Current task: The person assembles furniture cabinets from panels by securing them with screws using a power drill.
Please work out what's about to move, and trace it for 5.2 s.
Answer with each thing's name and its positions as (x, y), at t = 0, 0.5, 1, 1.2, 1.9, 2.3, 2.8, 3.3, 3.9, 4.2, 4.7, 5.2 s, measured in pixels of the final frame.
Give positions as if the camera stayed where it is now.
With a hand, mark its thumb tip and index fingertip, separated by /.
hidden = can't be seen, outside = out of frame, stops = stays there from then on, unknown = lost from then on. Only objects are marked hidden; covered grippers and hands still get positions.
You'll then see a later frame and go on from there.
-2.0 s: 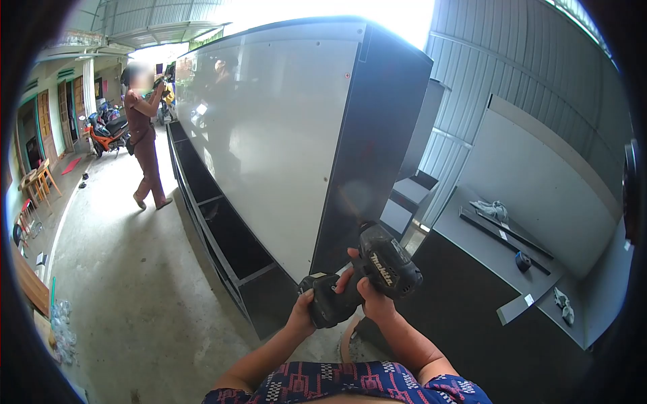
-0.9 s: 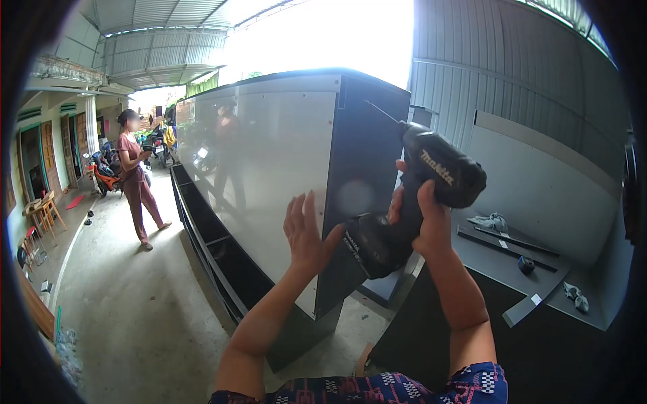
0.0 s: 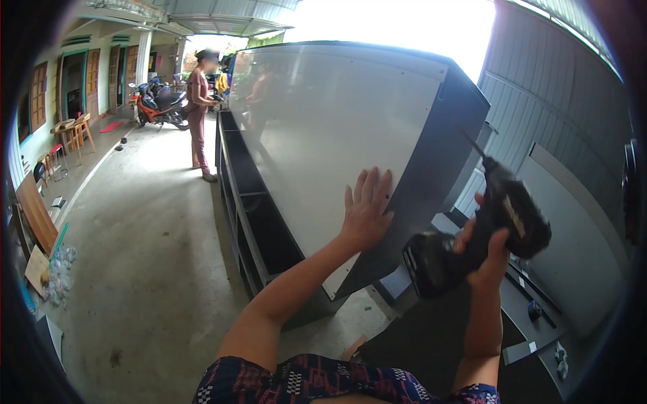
black Makita cordless drill: (490, 227) (459, 295) (453, 323) (461, 331) (410, 307) (354, 229) (346, 169) (347, 169) (345, 167) (347, 167) (351, 130) (364, 118)
left hand: (391, 215)/(383, 178) (416, 338)/(416, 279) (440, 350)/(447, 315) (456, 367)/(468, 339) (434, 356)/(437, 328) (372, 295)/(379, 268) (354, 230)/(366, 211) (354, 231)/(366, 210) (350, 227)/(363, 206) (353, 227)/(362, 206) (356, 190)/(370, 172) (367, 172)/(381, 159)
right hand: (506, 237)/(477, 198) (424, 324)/(439, 277) (419, 330)/(432, 320) (429, 343)/(456, 324) (423, 383)/(459, 324) (354, 343)/(412, 272) (337, 286)/(397, 218) (335, 286)/(396, 220) (331, 281)/(394, 217) (331, 280)/(392, 218) (336, 251)/(401, 182) (347, 238)/(412, 171)

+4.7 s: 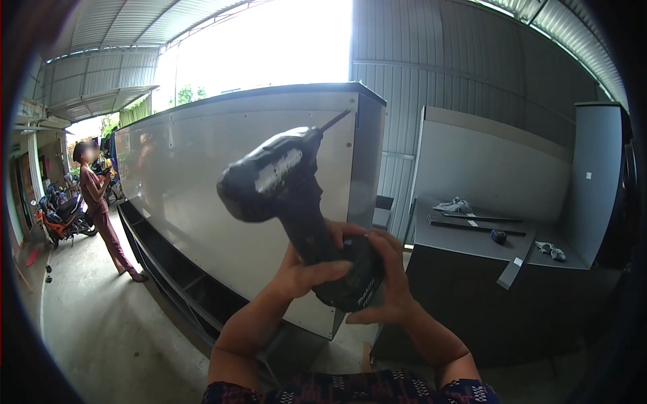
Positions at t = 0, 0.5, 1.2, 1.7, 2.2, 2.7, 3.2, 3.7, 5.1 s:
black Makita cordless drill: (298, 207) (306, 188) (274, 201) (260, 200) (258, 197) (260, 198) (233, 221) (216, 196) (265, 297)
left hand: (341, 268)/(340, 241) (342, 246)/(343, 223) (316, 258)/(316, 232) (296, 251)/(297, 230) (294, 249)/(295, 227) (295, 248)/(297, 227) (269, 260)/(273, 242) (242, 218)/(247, 208) (299, 343)/(298, 324)
right hand: (346, 320)/(372, 235) (348, 304)/(375, 219) (328, 313)/(350, 226) (310, 307)/(329, 227) unknown

